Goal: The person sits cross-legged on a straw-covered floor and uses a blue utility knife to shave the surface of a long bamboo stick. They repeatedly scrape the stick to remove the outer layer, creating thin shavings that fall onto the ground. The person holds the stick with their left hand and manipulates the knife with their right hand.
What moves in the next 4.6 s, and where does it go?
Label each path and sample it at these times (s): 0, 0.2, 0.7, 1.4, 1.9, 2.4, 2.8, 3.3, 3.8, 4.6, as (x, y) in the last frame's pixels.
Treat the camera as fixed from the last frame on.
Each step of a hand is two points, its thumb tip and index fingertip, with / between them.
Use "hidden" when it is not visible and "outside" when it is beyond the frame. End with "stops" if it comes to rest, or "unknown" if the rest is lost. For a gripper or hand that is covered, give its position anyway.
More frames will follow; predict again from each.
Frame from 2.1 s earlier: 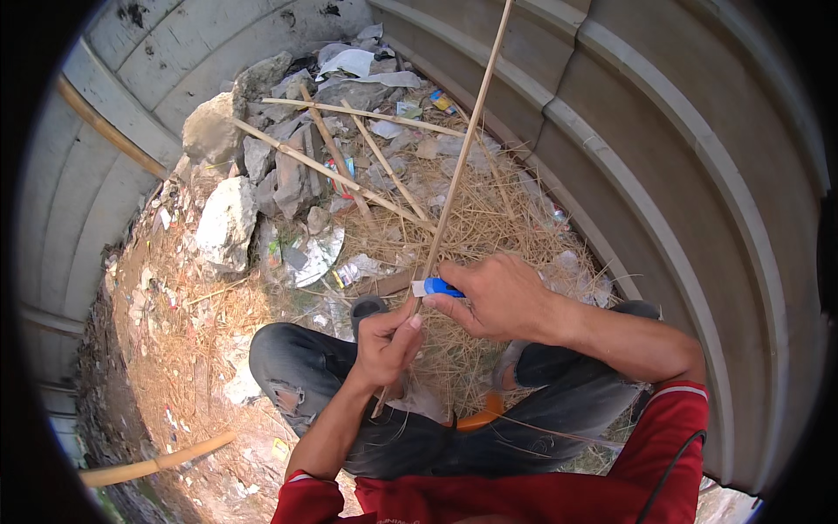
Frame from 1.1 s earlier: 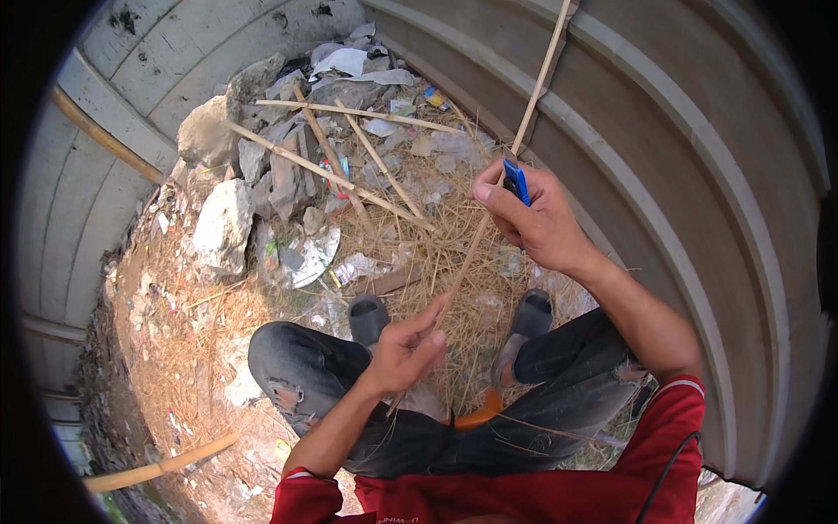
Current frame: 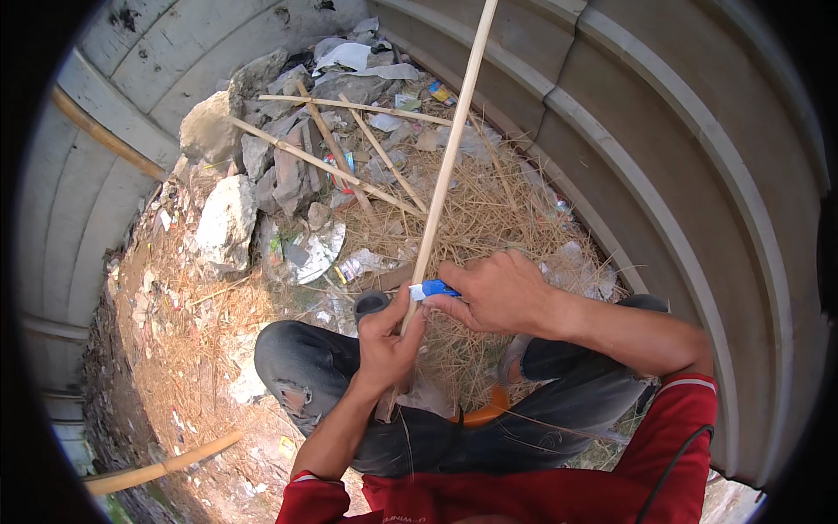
long bamboo stick: (436, 210) (432, 209) (421, 202) (427, 211) (468, 209) (455, 224) (435, 224) (423, 226) (463, 223) (432, 237)
blue utility knife: (441, 290) (450, 255) (672, 240) (662, 449) (546, 178) (489, 212) (451, 262) (442, 253) (519, 153) (440, 317)
left hand: (422, 310)/(412, 281) (425, 304)/(415, 273) (420, 310)/(410, 274) (415, 309)/(436, 284) (429, 326)/(458, 306) (419, 311)/(451, 285) (412, 307)/(439, 275) (404, 294)/(426, 269) (425, 321)/(448, 288) (352, 289)/(437, 272)
right hand: (438, 302)/(454, 283) (443, 257)/(465, 241) (749, 290)/(677, 264) outside/(692, 465) (498, 174)/(501, 177) (456, 224)/(471, 225) (446, 277)/(457, 258) (439, 254)/(461, 241) (494, 158)/(492, 179) (436, 328)/(455, 307)

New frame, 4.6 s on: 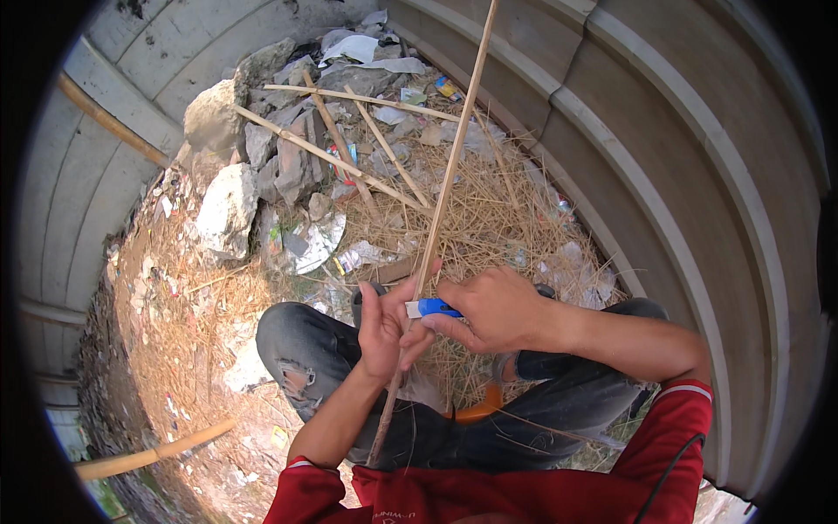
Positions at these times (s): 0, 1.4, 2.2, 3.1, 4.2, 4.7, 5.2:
long bamboo stick: (435, 229) (437, 227) (479, 233) (472, 227) (440, 234) (438, 232) (483, 258)
blue utility knife: (440, 309) (444, 293) (563, 105) (565, 121) (443, 293) (448, 274) (585, 116)
left hand: (353, 279)/(438, 265) (418, 296)/(432, 270) (435, 326)/(439, 295) (433, 323)/(437, 293) (414, 299)/(436, 268) (407, 297)/(439, 277) (433, 329)/(459, 311)
right hand: (435, 320)/(455, 300) (439, 307)/(449, 286) (555, 105)/(566, 133) (560, 125)/(558, 150) (435, 305)/(456, 287) (440, 285)/(469, 279) (574, 108)/(585, 134)

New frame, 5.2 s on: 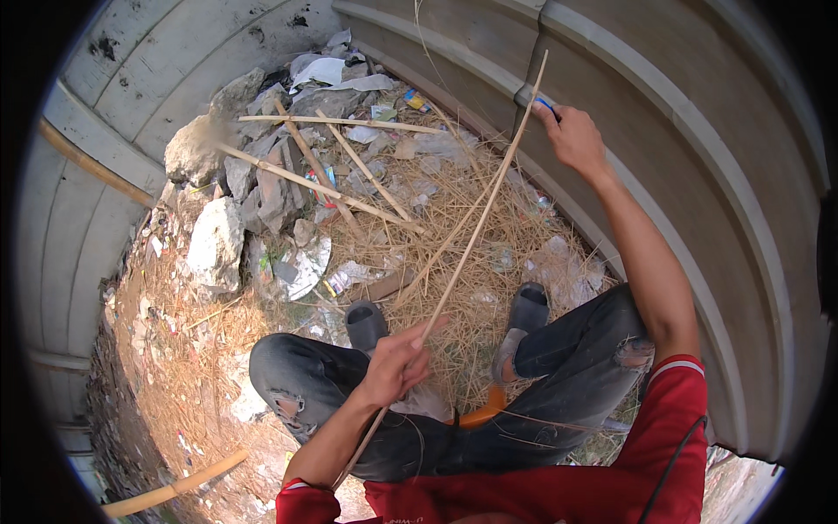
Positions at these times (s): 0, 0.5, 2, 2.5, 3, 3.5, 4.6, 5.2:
long bamboo stick: (461, 265) (433, 281) (443, 294) (450, 290) (407, 283) (379, 279) (434, 285) (431, 289)
blue utility knife: (549, 110) (497, 152) (512, 151) (561, 121) (643, 118) (470, 209) (505, 128) (499, 142)
left hand: (419, 340)/(444, 320) (410, 330)/(434, 317) (410, 336)/(437, 333) (415, 340)/(444, 337) (386, 325)/(413, 315) (369, 303)/(394, 277) (418, 332)/(432, 307) (414, 340)/(417, 316)
right hand: (536, 104)/(551, 128) (485, 153)/(500, 165) (503, 161)/(507, 155) (538, 98)/(538, 106) (647, 83)/(642, 84) (459, 217)/(479, 216) (498, 130)/(510, 142) (492, 144)/(503, 157)

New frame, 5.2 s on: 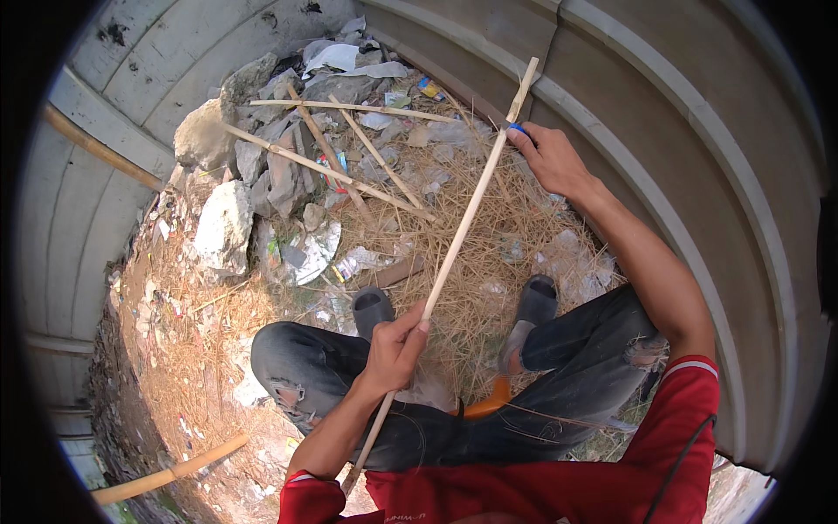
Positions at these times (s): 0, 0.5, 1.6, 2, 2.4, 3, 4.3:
long bamboo stick: (443, 275) (458, 278) (421, 296) (416, 312) (416, 294) (416, 306) (422, 302)
blue utility knife: (517, 130) (590, 93) (449, 261) (498, 146) (454, 241) (491, 173) (491, 185)
left hand: (423, 326)/(428, 301) (425, 340)/(437, 318) (431, 291)/(432, 263) (423, 311)/(426, 287) (420, 299)/(429, 276) (423, 314)/(419, 287) (419, 317)/(434, 299)
right hand: (510, 131)/(521, 145) (587, 93)/(590, 107) (452, 256)/(476, 250) (486, 172)/(507, 174) (451, 248)/(478, 242) (477, 186)/(502, 194) (491, 190)/(512, 193)

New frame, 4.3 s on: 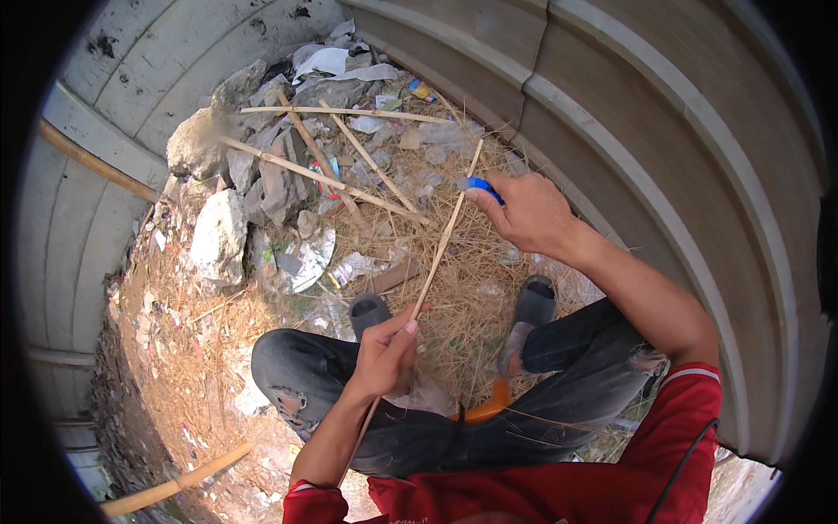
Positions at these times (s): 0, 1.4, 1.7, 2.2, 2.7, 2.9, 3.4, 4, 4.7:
long bamboo stick: (418, 309) (419, 297) (416, 300) (435, 308) (414, 318) (410, 320) (413, 325) (407, 332) (408, 323)
blue utility knife: (483, 189) (466, 228) (464, 226) (519, 152) (466, 237) (455, 252) (495, 164) (482, 167) (497, 174)
left hand: (415, 324)/(429, 306) (409, 321)/(429, 303) (408, 322)/(426, 304) (426, 325)/(442, 301) (418, 293)/(441, 270) (415, 291)/(441, 276) (414, 300)/(442, 288) (424, 302)/(426, 274) (424, 312)/(420, 283)
right hand: (483, 194)/(505, 196) (462, 224)/(483, 220) (467, 201)/(493, 203) (488, 156)/(502, 186) (448, 261)/(475, 250) (446, 266)/(468, 258) (477, 177)/(496, 182) (466, 183)/(492, 187) (479, 181)/(504, 189)

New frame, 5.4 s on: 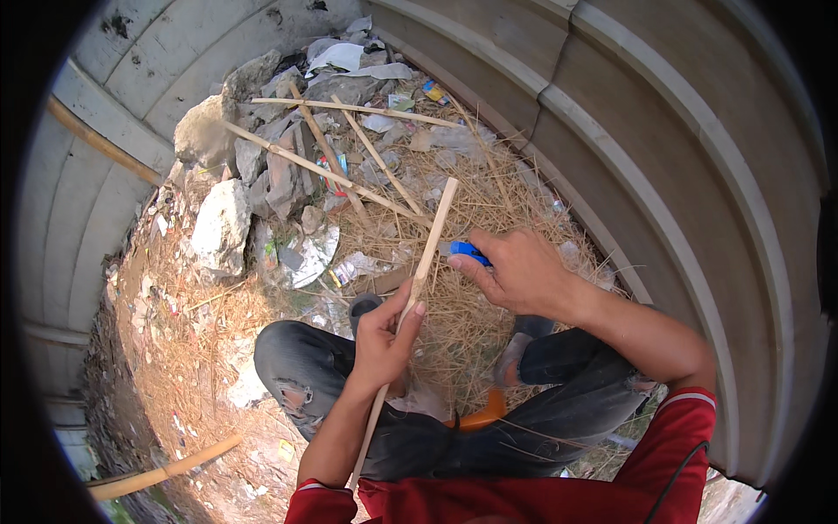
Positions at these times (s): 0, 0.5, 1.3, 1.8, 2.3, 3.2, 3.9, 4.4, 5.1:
long bamboo stick: (402, 327) (406, 335) (405, 332) (412, 330) (406, 332) (400, 336) (408, 348) (394, 341) (398, 334)
blue utility knife: (469, 252) (509, 162) (529, 164) (532, 143) (442, 292) (519, 174) (558, 92) (442, 248) (438, 277)
left hand: (421, 311)/(415, 281) (423, 313)/(419, 282) (420, 315)/(427, 288) (417, 314)/(435, 299) (412, 306)/(439, 303) (422, 314)/(427, 294) (428, 316)/(426, 287) (414, 305)/(411, 277) (418, 311)/(414, 275)
right hand: (457, 264)/(483, 258) (489, 170)/(510, 182) (513, 167)/(529, 185) (512, 150)/(531, 168) (442, 278)/(467, 269) (502, 178)/(517, 193) (541, 95)/(554, 122) (440, 250)/(459, 243) (435, 278)/(454, 266)

